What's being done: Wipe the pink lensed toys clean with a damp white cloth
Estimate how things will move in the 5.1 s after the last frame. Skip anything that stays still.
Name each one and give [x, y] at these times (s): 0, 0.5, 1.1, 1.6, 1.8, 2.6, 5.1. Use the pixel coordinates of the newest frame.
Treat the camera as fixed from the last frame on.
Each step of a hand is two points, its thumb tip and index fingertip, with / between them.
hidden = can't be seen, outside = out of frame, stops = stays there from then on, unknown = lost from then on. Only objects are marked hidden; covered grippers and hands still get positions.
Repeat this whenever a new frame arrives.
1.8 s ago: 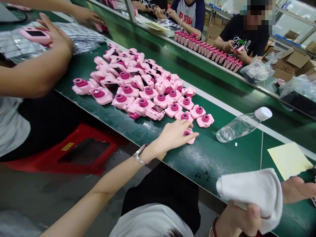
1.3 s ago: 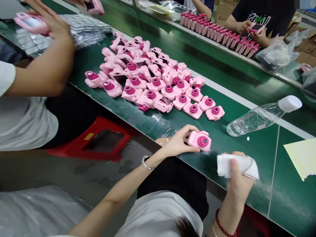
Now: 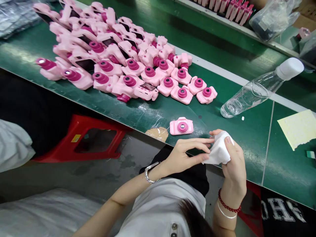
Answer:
white cloth: [219, 149] [222, 148] [226, 128] [238, 163] [232, 158] [215, 134] [225, 151]
pink toy camera: [182, 126] [182, 126] [182, 126] [182, 126] [180, 126] [194, 145] [190, 142]
left hand: [212, 165]/[211, 155] [210, 155]/[213, 158] [234, 139]/[232, 141] [235, 148]/[239, 147] [191, 129]/[185, 117] [198, 162]/[197, 134] [182, 145]/[193, 134]
right hand: [225, 135]/[215, 135] [230, 131]/[216, 133] [215, 144]/[211, 155] [253, 159]/[256, 168] [255, 146]/[240, 139] [208, 138]/[202, 145] [244, 147]/[223, 158]

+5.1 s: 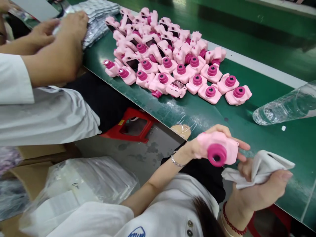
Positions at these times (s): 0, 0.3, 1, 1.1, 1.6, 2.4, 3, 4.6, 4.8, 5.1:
white cloth: [259, 169] [244, 164] [220, 156] [226, 166] [244, 160] [259, 148] [266, 181] hidden hidden [300, 204]
pink toy camera: [217, 149] [224, 157] [224, 141] [223, 142] [219, 143] [225, 143] [224, 142] hidden hidden hidden
left hand: [211, 153]/[221, 140] [218, 169]/[245, 128] [227, 126]/[233, 129] [225, 123]/[230, 126] [225, 123]/[227, 126] [234, 162]/[227, 127] [232, 164]/[226, 124] [267, 144]/[265, 146] [246, 82]/[241, 74] [251, 94]/[240, 92]

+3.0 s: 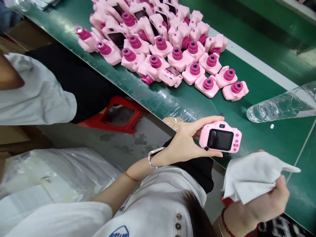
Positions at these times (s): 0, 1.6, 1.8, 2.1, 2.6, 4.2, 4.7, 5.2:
white cloth: [254, 175] hidden hidden [279, 193] [240, 152] [246, 148] [251, 143] [258, 137]
pink toy camera: [236, 90] [236, 90] [236, 90] [236, 90] [236, 90] [236, 90] [234, 140] [237, 142]
pink toy camera: [216, 44] [216, 44] [216, 44] [216, 44] [229, 59] [238, 102] [230, 103] [230, 103]
left hand: [227, 160]/[223, 120] [258, 142]/[255, 143] [245, 78]/[241, 70] [249, 91]/[238, 88] [237, 64]/[230, 57] [243, 114]/[238, 112] [230, 148]/[232, 146] [255, 155]/[237, 122]

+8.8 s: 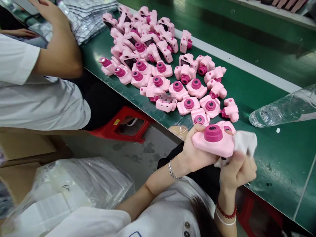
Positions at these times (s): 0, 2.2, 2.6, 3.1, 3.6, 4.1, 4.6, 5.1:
white cloth: [244, 144] [240, 137] [252, 158] [247, 147] [217, 167] [257, 158] [279, 190] outside
pink toy camera: [214, 140] hidden [219, 131] [228, 146] [225, 145] [235, 157] [297, 178] outside
pink toy camera: [227, 128] [227, 128] [227, 128] [227, 128] [227, 128] [227, 128] [228, 130] [233, 137]
right hand: [234, 151]/[220, 153] [236, 144]/[227, 153] [245, 163]/[231, 159] [256, 143]/[240, 157] [219, 165]/[218, 173] [266, 158]/[255, 170] outside/[302, 184] outside

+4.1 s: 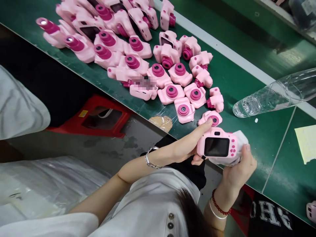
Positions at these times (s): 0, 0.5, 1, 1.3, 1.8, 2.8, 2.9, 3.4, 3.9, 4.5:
white cloth: [238, 146] [254, 172] [292, 178] [256, 158] [229, 147] [218, 155] [225, 161] [206, 160] [232, 161] [228, 160]
pink toy camera: [218, 146] [269, 161] outside [300, 168] [300, 168] hidden hidden hidden hidden hidden
pink toy camera: [211, 119] [212, 120] [217, 127] [205, 139] [204, 141] [200, 131] [201, 131] [203, 129] [205, 126] [204, 132]
left hand: [220, 113]/[210, 151] [222, 133]/[218, 125] [221, 139]/[219, 117] [211, 153]/[208, 126] [201, 138]/[201, 133] [192, 106]/[208, 119] [188, 102]/[209, 118] [187, 107]/[209, 115] [190, 106]/[212, 117] [197, 107]/[215, 115]
right hand: [245, 146]/[236, 157] [283, 166]/[271, 165] outside/[310, 188] [282, 163]/[257, 156] [244, 142]/[230, 142] [222, 154]/[214, 165] [233, 163]/[222, 172] [207, 160]/[200, 168] [245, 164]/[231, 167] [239, 161]/[231, 158]

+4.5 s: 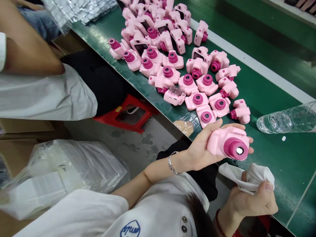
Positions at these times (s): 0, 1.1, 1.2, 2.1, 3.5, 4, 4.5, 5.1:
white cloth: [249, 177] [247, 176] [248, 176] [226, 178] [232, 156] [232, 167] [237, 164] [275, 175]
pink toy camera: [229, 144] [227, 136] [227, 137] [217, 140] [211, 144] [213, 148] [219, 151] [228, 157]
left hand: [223, 118]/[244, 130] [216, 124]/[233, 133] [217, 124]/[232, 133] [220, 118]/[224, 139] [212, 123]/[217, 139] [215, 127]/[218, 142] unknown
right hand: [263, 181]/[253, 176] [261, 179]/[245, 180] [261, 179]/[247, 178] [215, 167]/[218, 160] [226, 156]/[218, 157] [233, 168]/[221, 169] [254, 159]/[232, 162] [313, 181]/[304, 156]

